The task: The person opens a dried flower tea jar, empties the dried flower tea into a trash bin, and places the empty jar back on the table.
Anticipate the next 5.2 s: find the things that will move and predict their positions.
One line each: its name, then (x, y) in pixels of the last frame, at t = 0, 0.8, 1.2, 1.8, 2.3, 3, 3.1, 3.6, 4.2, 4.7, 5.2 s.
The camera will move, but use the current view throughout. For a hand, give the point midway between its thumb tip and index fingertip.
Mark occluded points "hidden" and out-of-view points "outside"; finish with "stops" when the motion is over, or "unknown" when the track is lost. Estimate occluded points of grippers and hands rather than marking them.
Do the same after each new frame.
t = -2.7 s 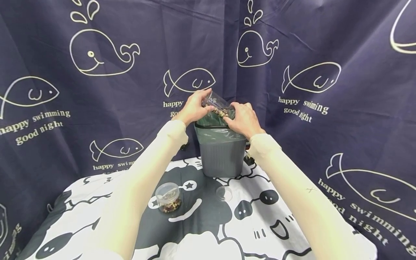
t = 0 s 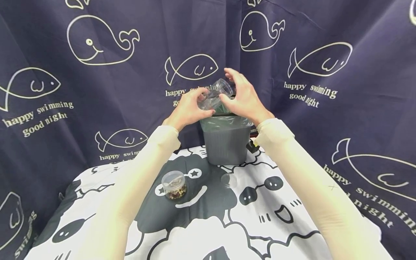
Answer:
tall clear plastic jar: (215, 95) (197, 113) (199, 133) (207, 152) (209, 161) (211, 166) stops
small clear round lid: (228, 181) (228, 181) (228, 181) hidden hidden (225, 177) (225, 177) (226, 177) (228, 163) (215, 149) (209, 153)
left hand: (214, 102) (204, 120) (207, 139) (213, 159) (215, 167) (215, 171) (216, 172) (216, 175) stops
right hand: (228, 82) (234, 127) (227, 154) (227, 170) (227, 174) (226, 179) (226, 179) (227, 179) (231, 163) (217, 148) (210, 154)

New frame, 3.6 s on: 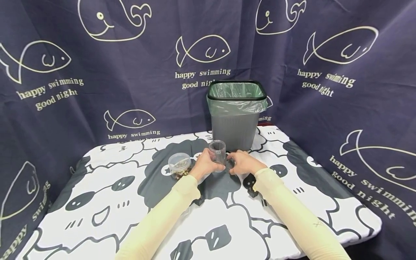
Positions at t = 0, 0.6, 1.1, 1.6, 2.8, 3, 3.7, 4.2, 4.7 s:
small clear round lid: (233, 164) (236, 150) (225, 135) (218, 139) (216, 143) stops
right hand: (233, 166) (238, 151) (226, 135) (219, 141) (217, 145) stops

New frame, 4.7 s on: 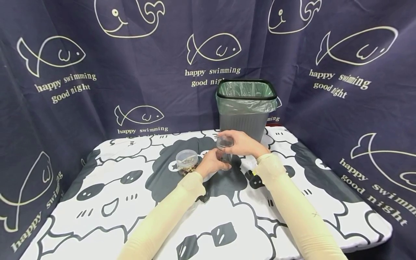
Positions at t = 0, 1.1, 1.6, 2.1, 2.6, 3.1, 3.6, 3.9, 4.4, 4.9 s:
small clear round lid: (226, 141) (230, 138) (244, 140) (243, 159) (241, 161) (241, 162) (241, 162) stops
left hand: (230, 161) (230, 161) (230, 160) (231, 161) (231, 161) (231, 161) (231, 160) (227, 159) (201, 139) (181, 154)
right hand: (225, 143) (231, 138) (244, 140) (246, 161) (244, 164) (244, 164) (244, 163) (244, 164) (251, 146) (214, 129)

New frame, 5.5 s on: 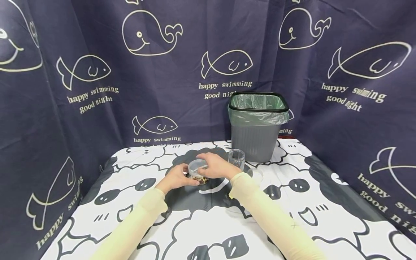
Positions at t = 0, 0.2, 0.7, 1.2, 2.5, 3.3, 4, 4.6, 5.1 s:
short wide clear plastic jar: (198, 173) (198, 173) (197, 173) (197, 169) (188, 151) (190, 153) stops
wide translucent round lid: (198, 166) (197, 166) (197, 165) (198, 160) (195, 144) (198, 148) stops
left hand: (198, 176) (199, 176) (198, 176) (197, 168) (195, 150) (197, 152) (196, 156) stops
right hand: (201, 164) (200, 167) (201, 166) (201, 161) (199, 143) (199, 142) (196, 147) stops

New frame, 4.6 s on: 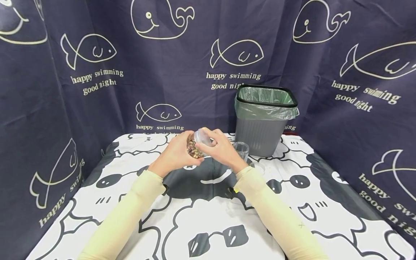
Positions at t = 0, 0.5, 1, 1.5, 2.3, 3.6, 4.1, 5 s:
short wide clear plastic jar: (196, 147) (196, 147) (196, 147) (196, 147) (197, 147) (197, 148) (197, 148) (187, 134)
wide translucent round lid: (203, 140) (204, 141) (205, 142) (205, 143) (206, 143) (206, 144) (207, 142) (208, 152)
left hand: (202, 148) (203, 147) (203, 148) (203, 148) (204, 148) (204, 151) (202, 149) (191, 138)
right hand: (201, 138) (204, 140) (205, 143) (206, 145) (207, 132) (205, 141) (209, 141) (208, 151)

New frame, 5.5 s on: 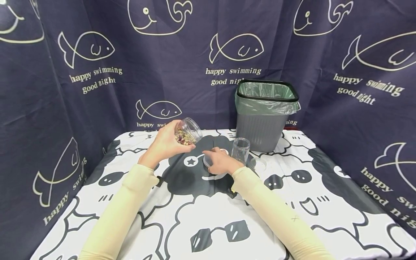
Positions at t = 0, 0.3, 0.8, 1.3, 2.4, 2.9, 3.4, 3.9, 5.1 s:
short wide clear plastic jar: (188, 132) (188, 133) (189, 133) (189, 133) (190, 132) (209, 116) (224, 102) (233, 92) (251, 79)
wide translucent round lid: (209, 162) (209, 163) (209, 164) (210, 166) (216, 166) stops
left hand: (192, 136) (193, 136) (193, 136) (193, 136) (194, 136) (212, 120) (226, 105) (236, 95) (253, 82)
right hand: (210, 160) (211, 162) (212, 163) (211, 165) (211, 153) (227, 143) (253, 126) (268, 118) (286, 104)

